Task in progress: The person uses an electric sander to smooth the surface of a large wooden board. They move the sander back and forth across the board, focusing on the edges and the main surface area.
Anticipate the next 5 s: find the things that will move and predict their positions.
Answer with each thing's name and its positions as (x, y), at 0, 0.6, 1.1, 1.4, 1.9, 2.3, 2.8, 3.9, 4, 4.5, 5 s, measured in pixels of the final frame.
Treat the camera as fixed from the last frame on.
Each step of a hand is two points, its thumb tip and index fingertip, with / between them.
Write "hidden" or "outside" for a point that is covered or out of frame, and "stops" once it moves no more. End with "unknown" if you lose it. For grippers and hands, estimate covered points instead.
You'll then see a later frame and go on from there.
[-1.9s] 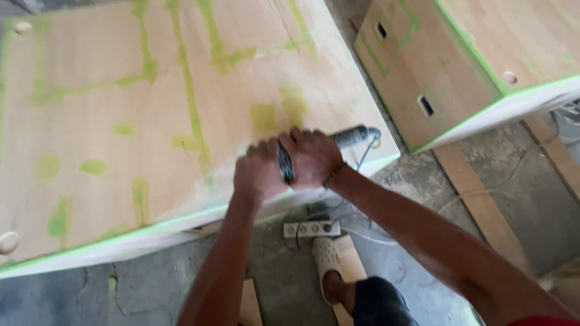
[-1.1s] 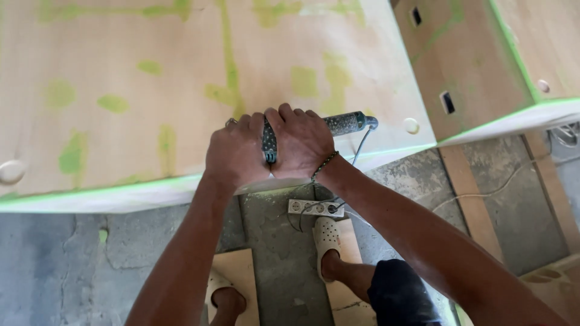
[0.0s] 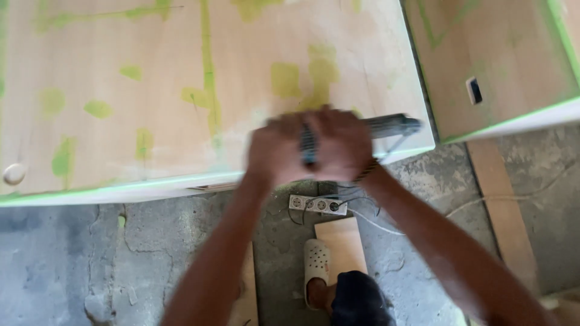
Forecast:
teal and black electric sander: (326, 140) (427, 143) (177, 147) (177, 146) (176, 162) (194, 167) (196, 174) (198, 284) (240, 263) (260, 162) (213, 145)
left hand: (311, 133)/(303, 126) (418, 143)/(404, 128) (160, 165)/(147, 131) (153, 158)/(148, 127) (149, 171)/(142, 149) (163, 177)/(160, 153) (167, 183)/(163, 158) (192, 291)/(182, 268) (238, 274)/(227, 250) (240, 168)/(240, 148) (192, 151)/(191, 123)
right hand: (298, 141)/(305, 117) (414, 162)/(416, 122) (161, 175)/(155, 121) (161, 169)/(157, 124) (163, 182)/(155, 138) (183, 188)/(175, 144) (183, 193)/(178, 150) (175, 315)/(194, 260) (223, 292)/(232, 238) (228, 160)/(238, 137) (173, 145)/(192, 114)

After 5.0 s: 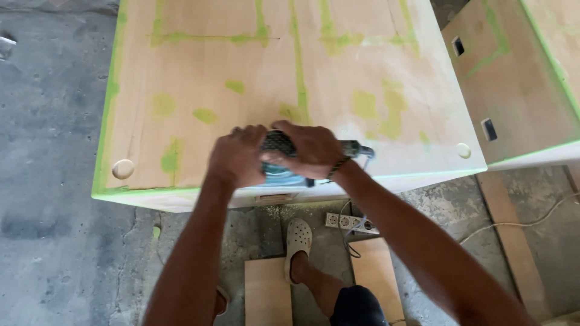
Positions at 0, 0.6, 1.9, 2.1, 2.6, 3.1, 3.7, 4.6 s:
teal and black electric sander: (290, 158) (304, 136) (305, 139) (304, 142) (304, 146) (305, 147) (289, 146) (289, 130)
left hand: (263, 167)/(261, 140) (273, 148)/(276, 120) (271, 150)/(275, 122) (273, 150)/(277, 123) (273, 155)/(277, 127) (273, 158)/(277, 131) (260, 163)/(261, 131) (261, 141)/(265, 107)
right hand: (270, 160)/(276, 131) (297, 156)/(297, 116) (298, 160)/(291, 118) (298, 160)/(292, 119) (298, 166)/(294, 125) (299, 166)/(292, 123) (282, 165)/(281, 125) (276, 141)/(290, 104)

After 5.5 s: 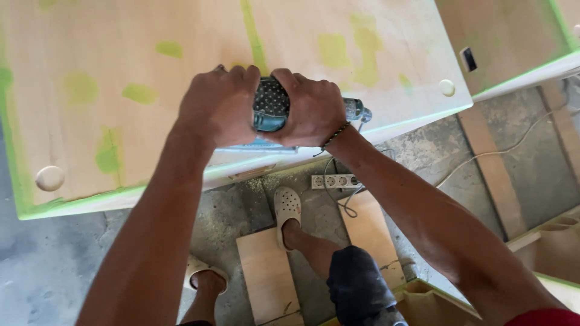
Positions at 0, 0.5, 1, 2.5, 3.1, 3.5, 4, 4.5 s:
teal and black electric sander: (276, 110) (268, 114) (261, 110) (281, 109) (280, 105) (274, 99) (271, 99) (270, 94)
left hand: (245, 124)/(246, 86) (234, 127)/(238, 91) (227, 130)/(230, 89) (257, 112)/(259, 103) (257, 109)/(257, 99) (249, 110)/(250, 96) (247, 110)/(250, 97) (244, 99)/(246, 90)
right hand: (262, 129)/(272, 77) (253, 131)/(264, 80) (249, 131)/(257, 81) (314, 117)/(299, 75) (310, 114)/(296, 71) (302, 109)/(298, 70) (298, 110)/(293, 72) (290, 111)/(295, 71)

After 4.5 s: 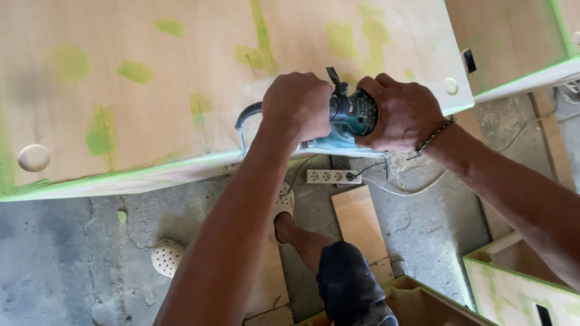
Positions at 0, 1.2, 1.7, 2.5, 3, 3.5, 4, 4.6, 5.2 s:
teal and black electric sander: (337, 118) (500, 143) (380, 142) (375, 135) (346, 117) (356, 120) (356, 128) (503, 93) (351, 126)
left hand: (313, 123)/(314, 113) (465, 155)/(455, 154) (354, 157)/(346, 156) (355, 130)/(341, 131) (322, 121)/(315, 114) (333, 120)/(323, 120) (334, 136)/(332, 121) (488, 107)/(480, 102) (333, 121)/(323, 123)
right hand: (356, 135)/(363, 94) (523, 133)/(523, 100) (396, 100)/(429, 119) (400, 147)/(397, 103) (373, 131)/(370, 89) (381, 134)/(376, 91) (386, 141)/(373, 98) (549, 107)/(514, 48) (385, 127)/(379, 79)

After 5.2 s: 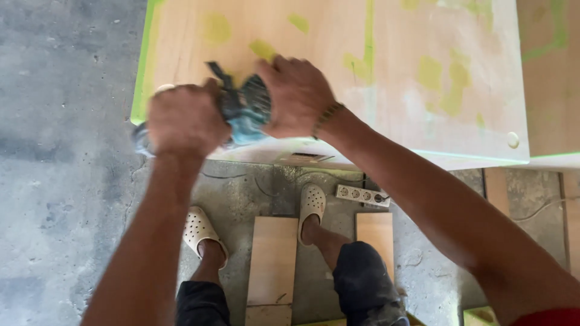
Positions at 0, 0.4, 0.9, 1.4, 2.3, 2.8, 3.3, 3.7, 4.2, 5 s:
teal and black electric sander: (234, 113) (382, 117) (216, 103) (361, 122) (322, 127) (316, 119) (284, 83) (445, 141) (334, 106) (292, 81)
left hand: (214, 104)/(204, 104) (352, 116)/(357, 108) (189, 109)/(192, 91) (326, 117)/(341, 93) (299, 128)/(304, 109) (288, 125)/(294, 102) (268, 76)/(256, 66) (420, 134)/(421, 129) (324, 115)/(303, 99) (289, 63)/(267, 59)
right hand: (270, 122)/(265, 71) (396, 138)/(398, 91) (251, 126)/(258, 70) (369, 141)/(381, 93) (346, 147)/(354, 100) (335, 139)/(345, 91) (308, 110)/(324, 52) (450, 154)/(464, 116) (357, 129)/(373, 79) (306, 95)/(331, 51)

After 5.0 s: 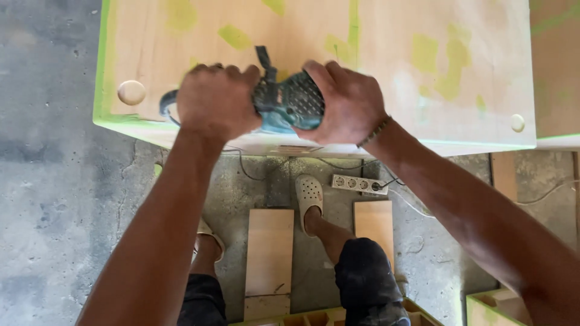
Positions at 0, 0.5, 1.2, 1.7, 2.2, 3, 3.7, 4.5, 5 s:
teal and black electric sander: (272, 104) (264, 102) (257, 110) (258, 117) (263, 111) (186, 207) (194, 228) (192, 209) (111, 190)
left hand: (266, 84)/(240, 84) (237, 94)/(237, 85) (244, 92)/(223, 97) (238, 105)/(225, 108) (245, 110)/(223, 110) (174, 228)/(161, 192) (173, 240)/(167, 209) (179, 226)/(169, 194) (103, 210)/(97, 181)
right hand: (291, 115)/(308, 66) (292, 121)/(296, 62) (284, 123)/(291, 71) (293, 129)/(290, 73) (294, 121)/(297, 66) (228, 215)/(206, 163) (207, 239)/(189, 195) (195, 225)/(199, 182) (119, 213)/(123, 166)

